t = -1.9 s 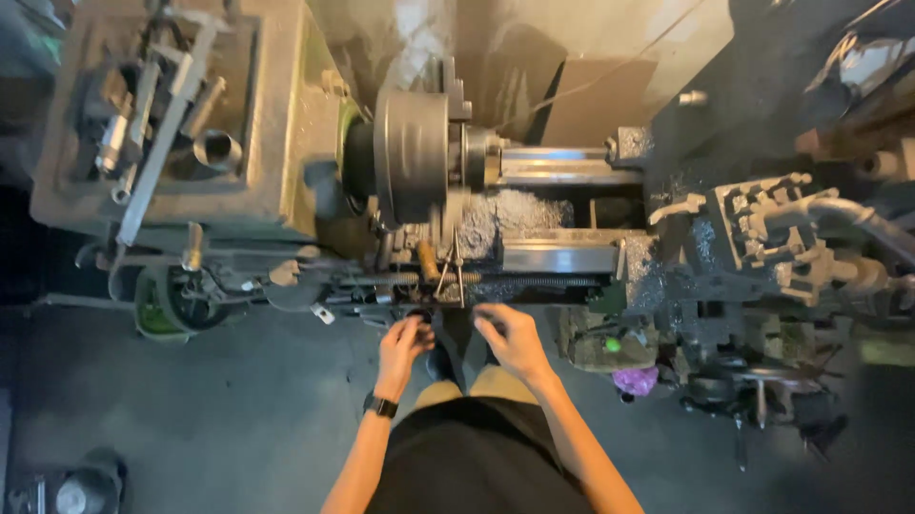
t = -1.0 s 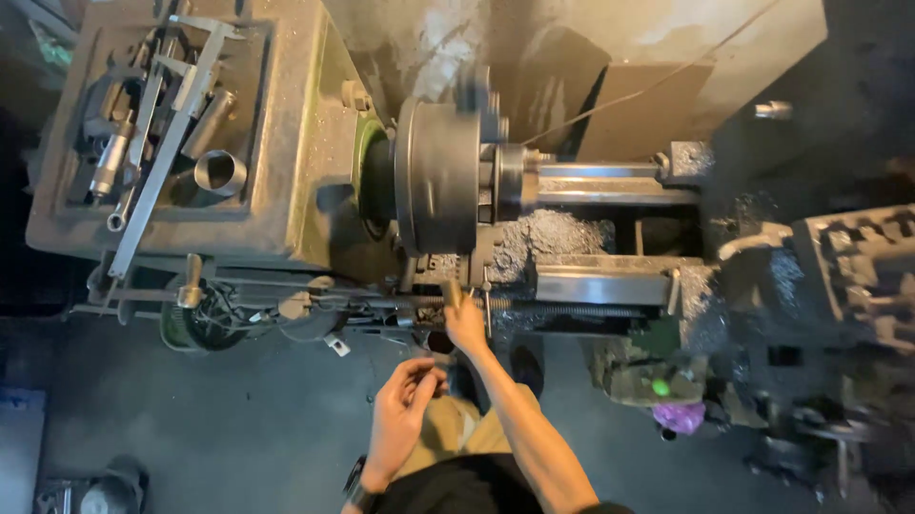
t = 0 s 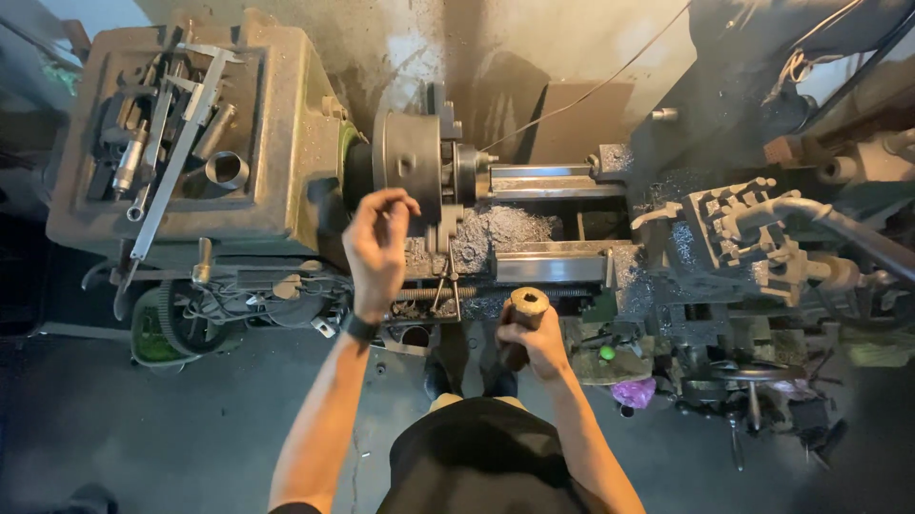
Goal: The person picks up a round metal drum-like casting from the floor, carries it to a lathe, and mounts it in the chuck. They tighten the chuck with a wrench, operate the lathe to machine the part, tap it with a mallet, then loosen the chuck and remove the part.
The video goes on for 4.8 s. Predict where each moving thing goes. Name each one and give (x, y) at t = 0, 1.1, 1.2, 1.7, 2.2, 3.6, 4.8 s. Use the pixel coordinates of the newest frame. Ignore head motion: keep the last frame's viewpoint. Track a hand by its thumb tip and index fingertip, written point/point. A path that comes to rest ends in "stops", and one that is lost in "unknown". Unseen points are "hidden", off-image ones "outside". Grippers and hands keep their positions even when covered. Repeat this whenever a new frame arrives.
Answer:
brass cylinder used as a mallet: (523, 323) (537, 320) (548, 314) (413, 89) (479, 26) (521, 383) (533, 370)
round lathe chuck: (409, 171) (407, 181) (407, 168) (449, 198) (456, 205) (420, 165) (425, 189)
drum-like metal casting: (472, 173) (464, 177) (462, 164) (490, 185) (506, 198) (480, 169) (478, 186)
left hand: (405, 210)/(408, 198) (420, 74)/(407, 73) (371, 92)/(379, 81) (385, 237)/(407, 219) (410, 243)/(420, 237) (457, 154)/(452, 132) (465, 103)/(438, 92)
right hand: (501, 331)/(504, 317) (532, 331)/(529, 316) (547, 328)/(542, 308) (384, 90)/(393, 80) (375, 107)/(388, 95) (510, 349)/(506, 351) (524, 343)/(521, 351)

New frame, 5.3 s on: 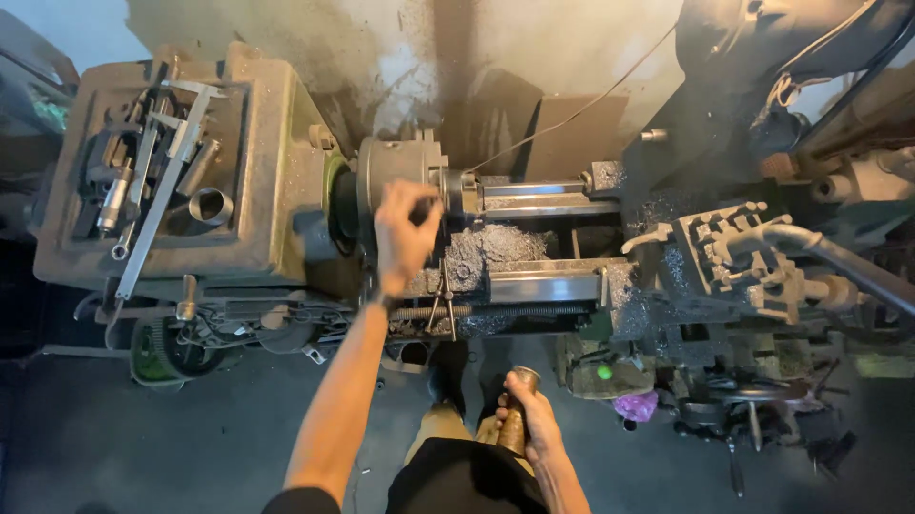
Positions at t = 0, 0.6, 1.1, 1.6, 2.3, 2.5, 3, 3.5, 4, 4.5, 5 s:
brass cylinder used as a mallet: (518, 408) (470, 178) (401, 69) (429, 161) (523, 376) (523, 377) (522, 357) (512, 341) (431, 140) (384, 66) (435, 151)
round lathe chuck: (399, 193) (423, 209) (428, 221) (423, 212) (388, 217) (385, 208) (389, 206) (390, 205) (431, 210) stops
drum-like metal casting: (460, 198) (475, 209) (480, 212) (470, 210) (449, 206) (449, 206) (454, 202) (450, 205) (469, 205) (484, 205) (473, 208)
left hand: (439, 205)/(433, 195) (394, 282)/(397, 272) (374, 264)/(397, 239) (375, 262)/(399, 247) (423, 141)/(410, 137) (431, 290)/(424, 268) (438, 298)/(444, 295) (411, 247)/(410, 218) (376, 271)/(399, 252) (377, 257)/(388, 243) (382, 262)/(391, 249)
right hand: (516, 375)/(510, 386) (427, 170)/(438, 142) (332, 72)/(336, 67) (383, 158)/(396, 155) (510, 357)/(517, 358) (508, 358)/(517, 357) (504, 341)/(510, 343) (497, 323)/(505, 323) (378, 134)/(392, 132) (300, 54)/(309, 41) (387, 141)/(401, 137)

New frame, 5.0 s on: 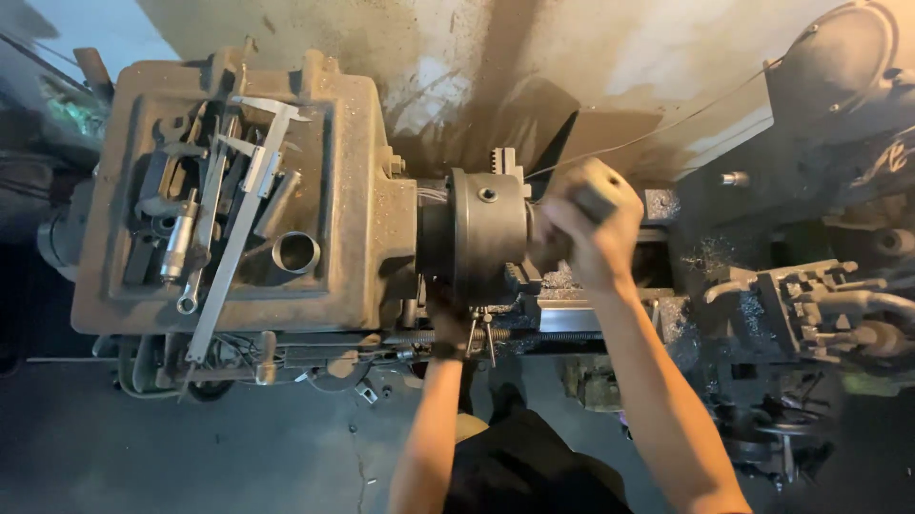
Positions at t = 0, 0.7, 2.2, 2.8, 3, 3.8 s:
brass cylinder used as a mallet: (579, 210) (622, 449) (509, 377) (431, 350) (445, 340) (602, 333)
round lathe chuck: (488, 236) (449, 235) (450, 244) stops
drum-like metal casting: (532, 234) (512, 232) (575, 245) stops
left hand: (438, 288)/(445, 274) (509, 161)/(479, 164) (510, 386)/(510, 382) (444, 336)/(425, 325) (460, 347)/(442, 334) outside/(743, 470)
right hand: (548, 205)/(566, 203) (585, 435)/(591, 434) (541, 401)/(529, 378) (593, 476)/(586, 465) (645, 497)/(642, 487) (713, 436)/(706, 442)

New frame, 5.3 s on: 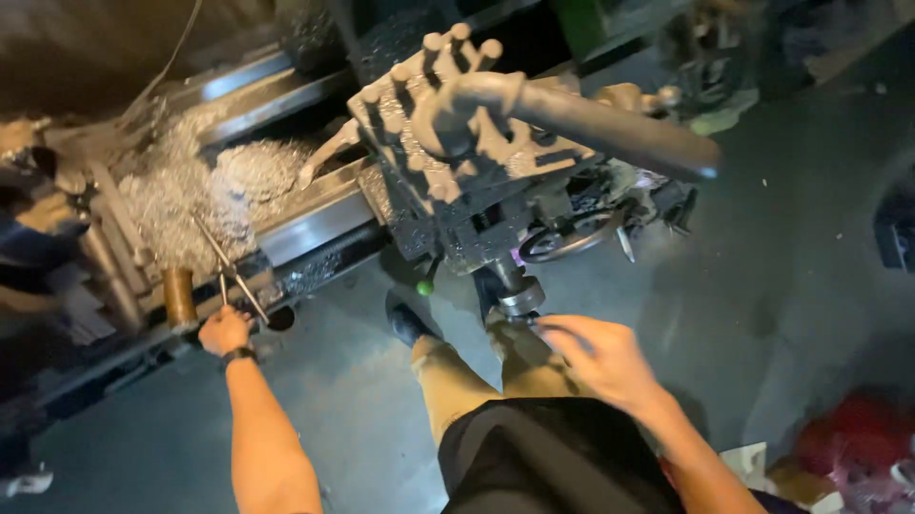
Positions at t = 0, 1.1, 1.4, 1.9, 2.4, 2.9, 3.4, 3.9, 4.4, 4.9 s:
small T-handle socket wrench: (224, 293) (609, 268) (669, 143) (505, 42) (439, 46) (442, 48) (545, 54) (669, 121) (533, 147) hidden
cross-slide crank with metal dial: (522, 300) (522, 300) (522, 300) (522, 300) (522, 300) (522, 300) (522, 300) (522, 300) (522, 300) (467, 301)
left hand: (227, 304)/(234, 308) (567, 293)/(567, 266) (677, 164)/(704, 101) (631, 76)/(621, 142) (645, 119)/(634, 175) (647, 129)/(641, 175) (663, 106)/(659, 161) (678, 62)/(662, 123) (527, 298)/(463, 296) (495, 335)/(481, 326)
right hand: (552, 338)/(544, 324) (586, 284)/(569, 259) (677, 157)/(663, 145) (517, 43)/(502, 41) (457, 35)/(451, 55) (458, 64)/(452, 38) (544, 76)/(529, 76) (651, 158)/(640, 152) (526, 176)/(514, 168) (572, 275)/(570, 266)

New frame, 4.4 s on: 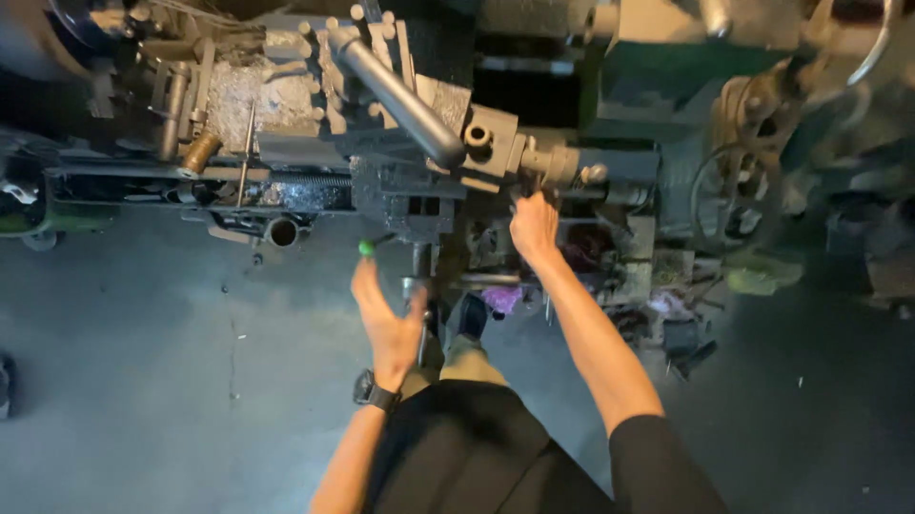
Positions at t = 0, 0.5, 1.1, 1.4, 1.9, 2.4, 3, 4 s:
cross-slide crank with metal dial: (420, 293) (419, 292) (423, 298) (413, 296) (399, 308) (393, 306) (415, 314) (408, 325)
carriage handwheel: (493, 280) (493, 280) (493, 280) (493, 280) (495, 287) (496, 284) (508, 294) (499, 290)
lathe carriage with tool post and lever: (357, 71) (357, 71) (357, 71) (357, 71) (357, 71) (352, 53) (379, 55) (331, 76)
left hand: (421, 289)/(369, 256) (426, 334)/(421, 321) (432, 335)/(431, 334) (420, 337)/(418, 336) (406, 338)/(393, 340) (396, 341)/(398, 342) (408, 363)/(409, 359) (391, 360)/(387, 351)
right hand: (519, 214)/(513, 202) (494, 308)/(497, 300) (513, 316)/(514, 309) (505, 326)/(505, 322) (542, 327)/(545, 332) (552, 314)/(538, 322) (523, 319)/(521, 318) (488, 329)/(481, 341)

